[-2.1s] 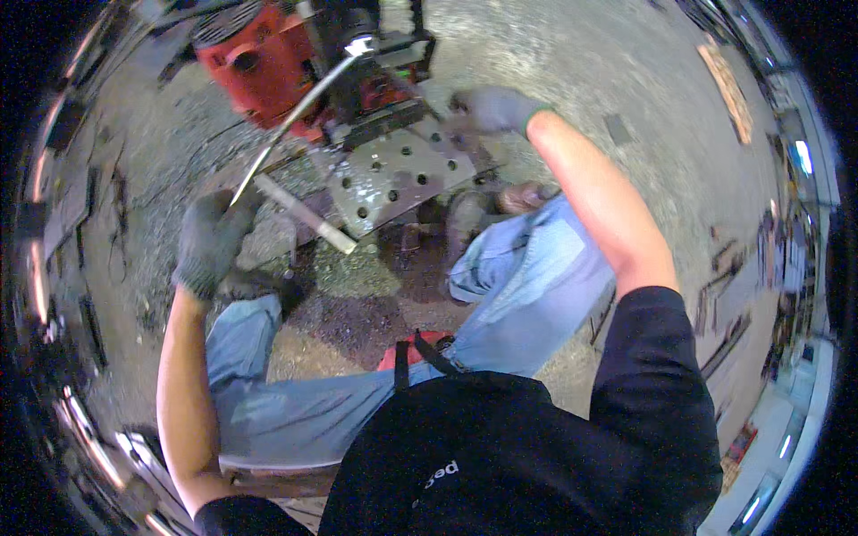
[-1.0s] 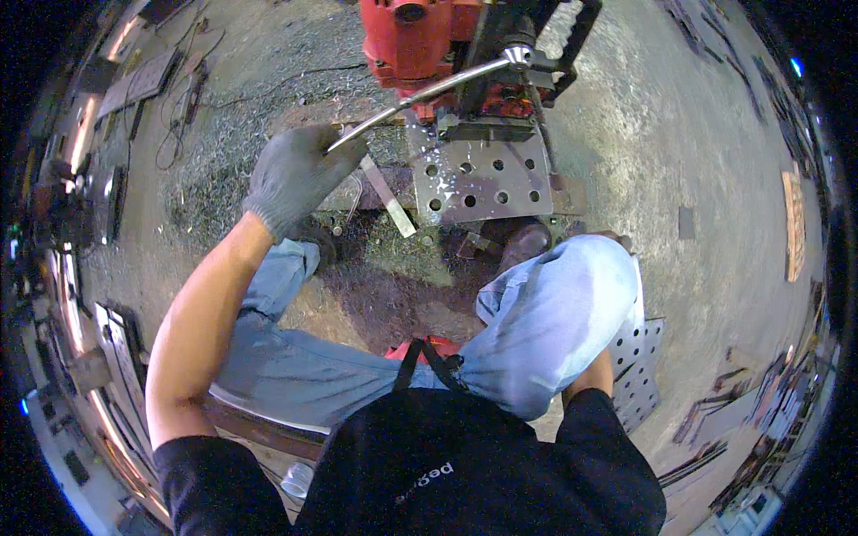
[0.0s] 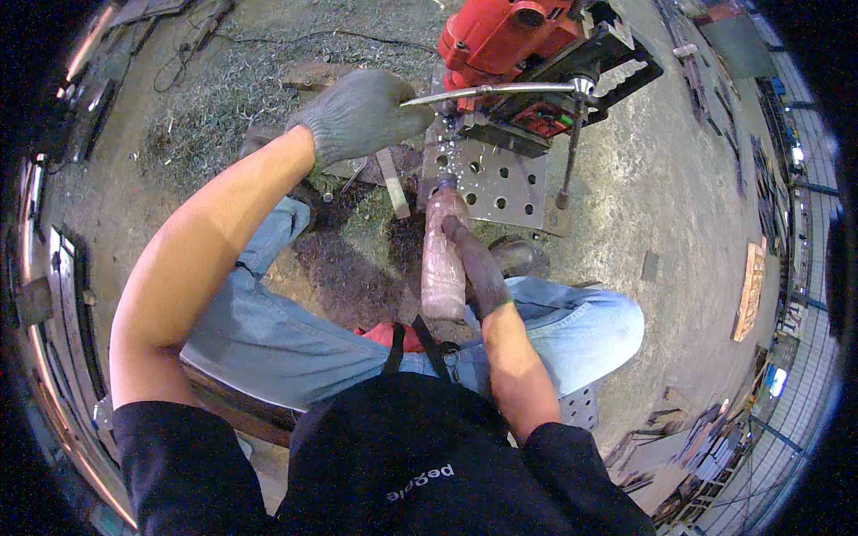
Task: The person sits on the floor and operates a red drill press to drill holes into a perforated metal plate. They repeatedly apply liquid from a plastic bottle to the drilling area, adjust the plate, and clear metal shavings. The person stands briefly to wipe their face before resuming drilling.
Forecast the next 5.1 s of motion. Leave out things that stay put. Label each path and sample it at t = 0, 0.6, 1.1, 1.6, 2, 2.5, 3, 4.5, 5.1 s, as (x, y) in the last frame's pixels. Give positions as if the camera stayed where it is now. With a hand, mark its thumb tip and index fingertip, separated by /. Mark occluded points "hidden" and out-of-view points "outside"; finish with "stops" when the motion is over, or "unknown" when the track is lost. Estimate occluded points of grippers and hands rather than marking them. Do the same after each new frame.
dirty plastic squeeze bottle: (444, 255) (443, 248) (436, 243) (437, 252) (429, 237) (424, 263) (422, 250) (426, 249) (435, 261)
left hand: (428, 116)/(407, 110) (417, 124)/(398, 119) (429, 127)/(404, 123) (424, 129)/(394, 125) (420, 132)/(394, 121) (423, 118)/(394, 115) (424, 114)/(390, 114) (417, 91)/(399, 105) (418, 90)/(399, 103)
right hand: (449, 219)/(438, 229) (443, 224)/(440, 227) (438, 234)/(442, 216) (444, 212)/(425, 224) (432, 221)/(433, 204) (439, 214)/(418, 239) (436, 218)/(425, 224) (439, 211)/(427, 213) (455, 205)/(431, 212)

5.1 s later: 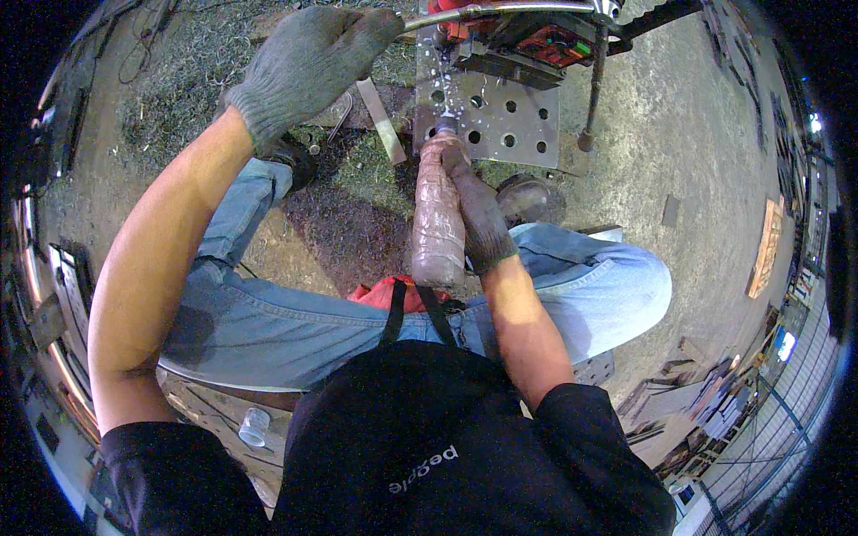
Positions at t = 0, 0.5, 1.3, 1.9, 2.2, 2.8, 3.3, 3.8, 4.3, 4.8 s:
dirty plastic squeeze bottle: (438, 208) (423, 185) (439, 206) (431, 186) (426, 193) (439, 207) (426, 196) (436, 208) (429, 193) (439, 208)
left hand: (388, 18)/(371, 38) (384, 21)/(373, 37) (383, 28)/(369, 41) (383, 29)/(366, 37) (379, 31)/(365, 40) (384, 31)/(364, 41) (379, 34)/(363, 40) (397, 26)/(359, 57) (392, 26)/(355, 57) (391, 40)/(367, 57)
right hand: (454, 148)/(427, 156) (426, 170)/(433, 145) (452, 152)/(428, 156) (450, 158)/(435, 154) (445, 159)/(428, 153) (452, 148)/(429, 151) (428, 170)/(429, 150) (448, 151)/(430, 154) (447, 158)/(433, 151) (456, 158)/(437, 164)

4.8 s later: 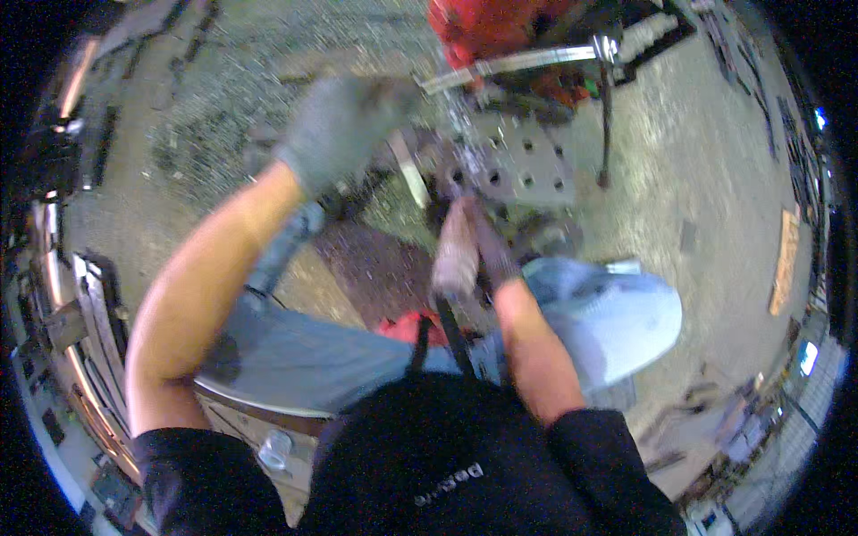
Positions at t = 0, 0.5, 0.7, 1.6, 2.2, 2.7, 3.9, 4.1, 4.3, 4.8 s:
dirty plastic squeeze bottle: (457, 247) (450, 240) (452, 243) (445, 245) (440, 232) (448, 247) (442, 241) stops
left hand: (405, 94)/(385, 108) (413, 100)/(386, 123) (420, 97)/(388, 126) (420, 101)/(396, 121) (420, 102)/(390, 127) stops
right hand: (472, 198)/(454, 205) (463, 198)/(454, 205) (462, 192)/(445, 193) (460, 195)/(439, 202) (446, 213)/(448, 198) (457, 197)/(437, 213) stops

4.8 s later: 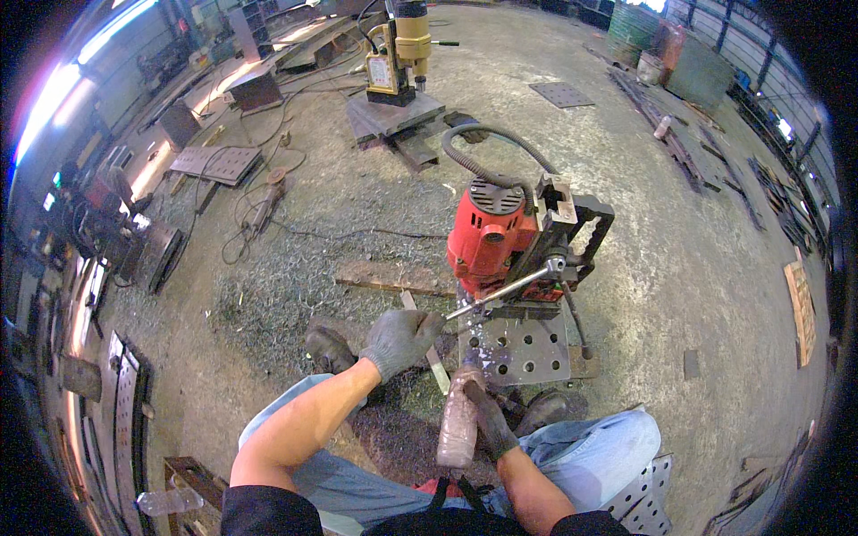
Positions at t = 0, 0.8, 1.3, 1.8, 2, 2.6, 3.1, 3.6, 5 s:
right hand: (471, 382)/(458, 391) (462, 391)/(456, 388) (467, 387)/(455, 392) (462, 390)/(456, 383) (457, 396)/(453, 387) (473, 382)/(458, 386) (474, 384)/(460, 388) (479, 377)/(461, 385) (481, 377)/(464, 377)

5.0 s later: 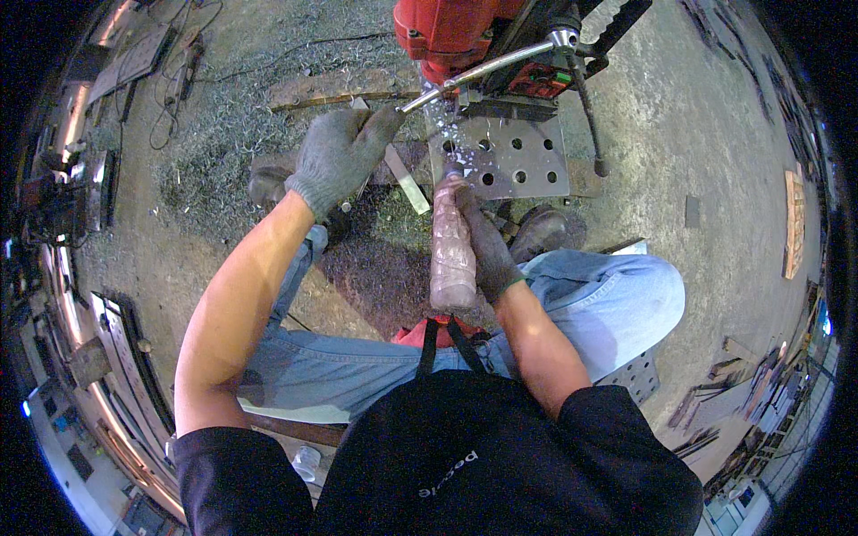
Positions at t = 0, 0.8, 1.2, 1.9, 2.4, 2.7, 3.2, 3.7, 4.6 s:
dirty plastic squeeze bottle: (452, 241) (451, 240) (451, 240) (441, 233) (450, 241) (437, 233) (451, 236) (444, 235) (439, 228)

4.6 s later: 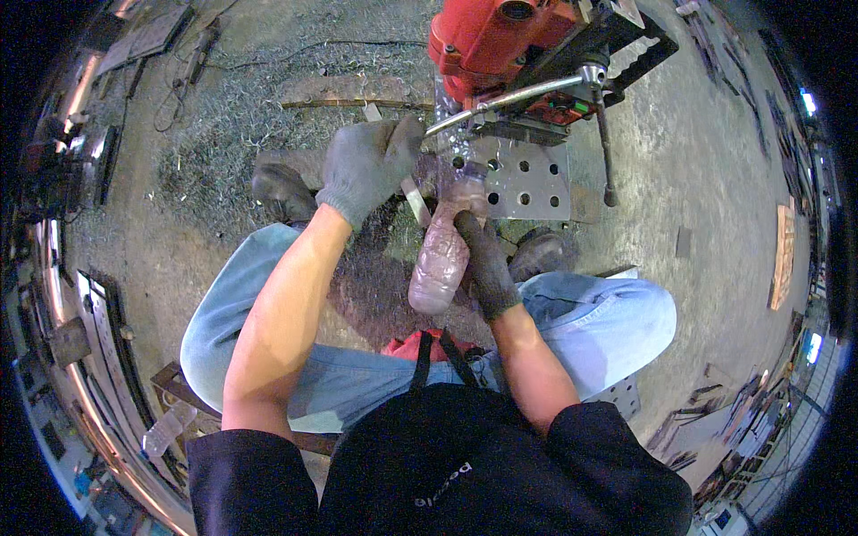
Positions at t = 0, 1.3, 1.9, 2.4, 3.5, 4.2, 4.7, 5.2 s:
dirty plastic squeeze bottle: (446, 244) (456, 253) (450, 250) (459, 255) (459, 255) (454, 251) (454, 249) (477, 246)
chrome feed lever of the red drill press: (503, 100) (504, 99) (489, 99) (461, 112) (460, 111) (506, 97) (510, 107) (513, 105)
left hand: (420, 122)/(398, 149) (421, 121)/(395, 149) (415, 114)/(392, 140) (415, 110)/(394, 143) (415, 112)/(394, 146) (416, 148)/(407, 136) (432, 143)/(412, 149) (434, 154)/(419, 150)
right hand: (467, 214)/(446, 212) (474, 207)/(451, 200) (465, 211)/(447, 204) (476, 208)/(457, 197) (482, 204)/(463, 193) (484, 212)/(458, 207) (492, 212)/(463, 202) (475, 214)/(468, 198)

